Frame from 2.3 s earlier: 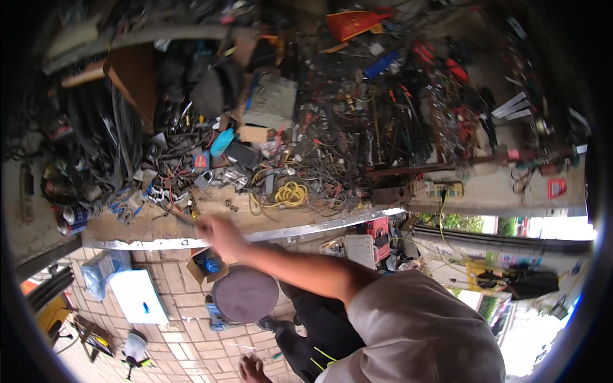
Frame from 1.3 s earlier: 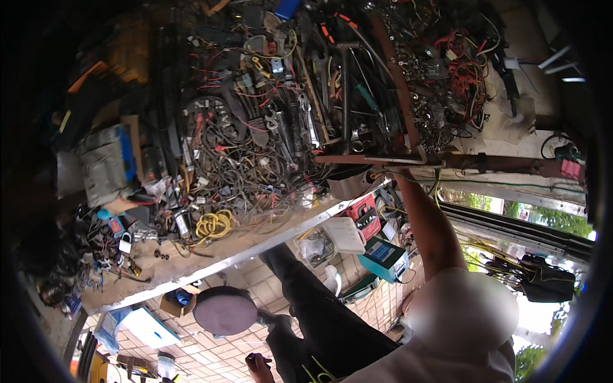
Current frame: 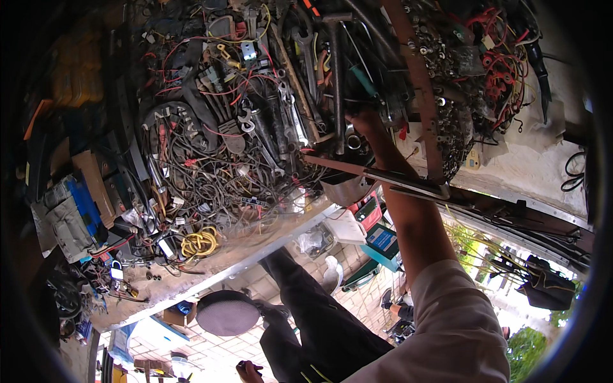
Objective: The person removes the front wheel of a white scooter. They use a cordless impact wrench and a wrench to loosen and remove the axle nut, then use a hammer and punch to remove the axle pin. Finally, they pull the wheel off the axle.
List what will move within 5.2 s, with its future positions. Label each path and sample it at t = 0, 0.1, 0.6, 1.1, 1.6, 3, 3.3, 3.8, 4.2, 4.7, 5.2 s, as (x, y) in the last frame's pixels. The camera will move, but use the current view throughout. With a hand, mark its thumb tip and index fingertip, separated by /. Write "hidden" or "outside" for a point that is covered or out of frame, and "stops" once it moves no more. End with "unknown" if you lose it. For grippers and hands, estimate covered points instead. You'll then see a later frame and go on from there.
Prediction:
silver double-ended socket wrench: hidden hidden hidden (420, 231) outside (371, 346) (360, 363) (379, 345) (400, 337) (379, 351) (315, 335)
left hand: (248, 361)/(249, 359) (249, 361)/(249, 359) (249, 362)/(248, 362) (272, 358)/(272, 355) outside (359, 358)/(357, 355) (347, 375)/(347, 373) (368, 355)/(368, 353) (397, 344)/(397, 341) (379, 356)/(378, 354) (321, 339)/(318, 340)
right hand: (342, 113)/(353, 112) (343, 114)/(352, 112) (394, 125)/(391, 122) (433, 240)/(428, 241) outside outside outside outside outside (322, 369)/(320, 365) (260, 315)/(256, 312)

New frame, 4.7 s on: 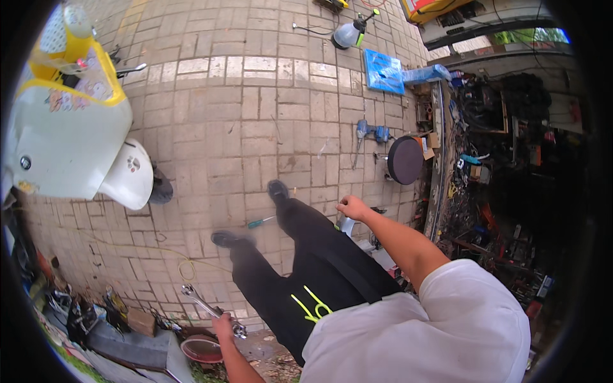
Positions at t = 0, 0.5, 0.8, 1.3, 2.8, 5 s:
silver double-ended socket wrench: (213, 310) (209, 194) (203, 188) (210, 174) (208, 181) (208, 181)
blue cordless impact wrench: (371, 131) (371, 131) (371, 131) (368, 132) (178, 235) (139, 222)
short black socket: hidden hidden hidden (182, 175) (182, 175) (132, 190)
long thin socket extension: (356, 155) (356, 155) (366, 149) (366, 144) (264, 184) (264, 184)
green-handled screwdriver: (260, 222) (260, 222) (260, 222) (260, 222) (260, 222) (231, 207)
left hand: (227, 313)/(222, 308) (209, 202)/(205, 196) (206, 193)/(198, 187) (215, 178)/(211, 169) (178, 228)/(179, 230) (138, 213)/(137, 220)
right hand: (335, 204)/(341, 205) (351, 165)/(358, 165) (360, 152)/(370, 154) (363, 145)/(367, 151) (249, 167)/(244, 158) (239, 211)/(241, 203)

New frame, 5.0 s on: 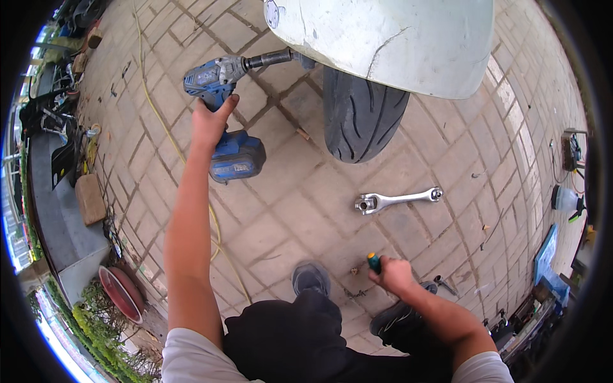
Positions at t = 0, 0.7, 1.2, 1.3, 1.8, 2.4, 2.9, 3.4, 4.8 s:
silver double-ended socket wrench: (398, 199) (398, 199) (398, 199) (398, 199) (400, 199) (421, 172) (427, 132) (425, 133) (418, 120)
green-handled screwdriver: (377, 266) (391, 249) (387, 245) (384, 242) (390, 245) stops
right hand: (370, 274)/(383, 268) (385, 248)/(398, 243) (379, 243)/(394, 239) (379, 241)/(394, 237) (396, 188)/(393, 201) (409, 165)/(405, 176) (415, 118)/(416, 139) (414, 124)/(417, 129) (409, 117)/(406, 120)

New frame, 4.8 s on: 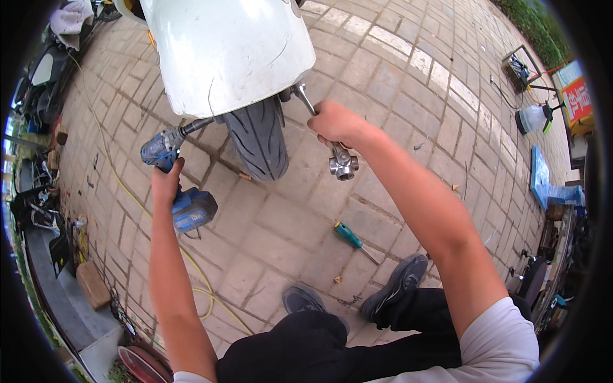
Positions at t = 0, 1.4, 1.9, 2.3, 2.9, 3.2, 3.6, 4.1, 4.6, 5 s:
silver double-ended socket wrench: (321, 124) (318, 141) stops
short black socket: (198, 124) (207, 133) stops
left hand: (182, 160)/(172, 171) (193, 165)/(187, 164) (190, 168)/(182, 173) stops
right hand: (317, 126)/(318, 129) (312, 157)/(318, 166) (311, 160)/(321, 169) (310, 161)/(319, 173) stops

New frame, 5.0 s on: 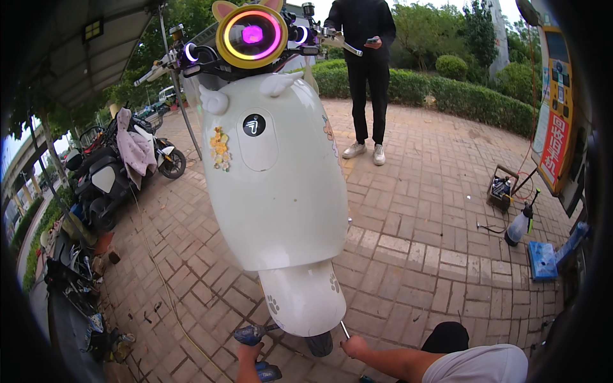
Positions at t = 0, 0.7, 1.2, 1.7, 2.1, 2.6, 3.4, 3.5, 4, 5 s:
silver double-ended socket wrench: (347, 332) (344, 332) (338, 330) (340, 330) (339, 333) (339, 331) (353, 334) (354, 334) (353, 334) (350, 354)
blue cordless impact wrench: (254, 348) (252, 348) (244, 351) (248, 350) (247, 352) (241, 356) (258, 354) (259, 354) (259, 353) (254, 352)

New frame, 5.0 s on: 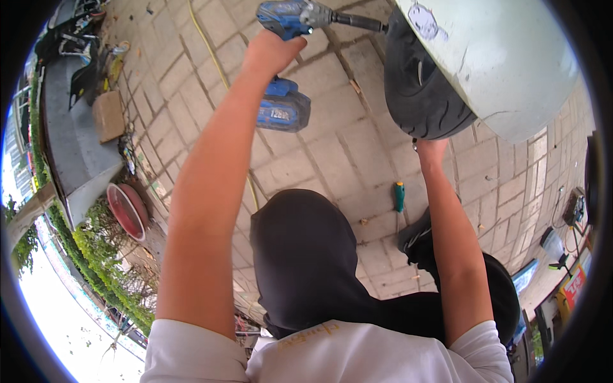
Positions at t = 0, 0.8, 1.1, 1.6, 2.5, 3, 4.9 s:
silver double-ended socket wrench: (416, 146) (442, 177) (388, 148) (384, 25) (361, 105) (352, 154) (352, 154)
blue cordless impact wrench: (284, 56) (256, 100) (252, 108) stops
short black socket: (360, 21) (298, 70) (290, 75) (289, 75) (289, 75) (289, 75) hidden
small metal axle nut: (385, 28) (314, 70) (311, 74) (314, 77) (314, 77) (314, 77) hidden
left hand: (304, 44)/(282, 50) (269, 90)/(249, 92) (254, 102)/(231, 101) (254, 169)/(241, 164) (276, 173)/(265, 163) (278, 197)/(278, 181) outside
right hand: (419, 121)/(425, 118) (427, 188)/(425, 193) (402, 207)/(408, 174) (386, 48)/(377, 31) (381, 140)/(371, 118) (420, 258)/(422, 226) unknown

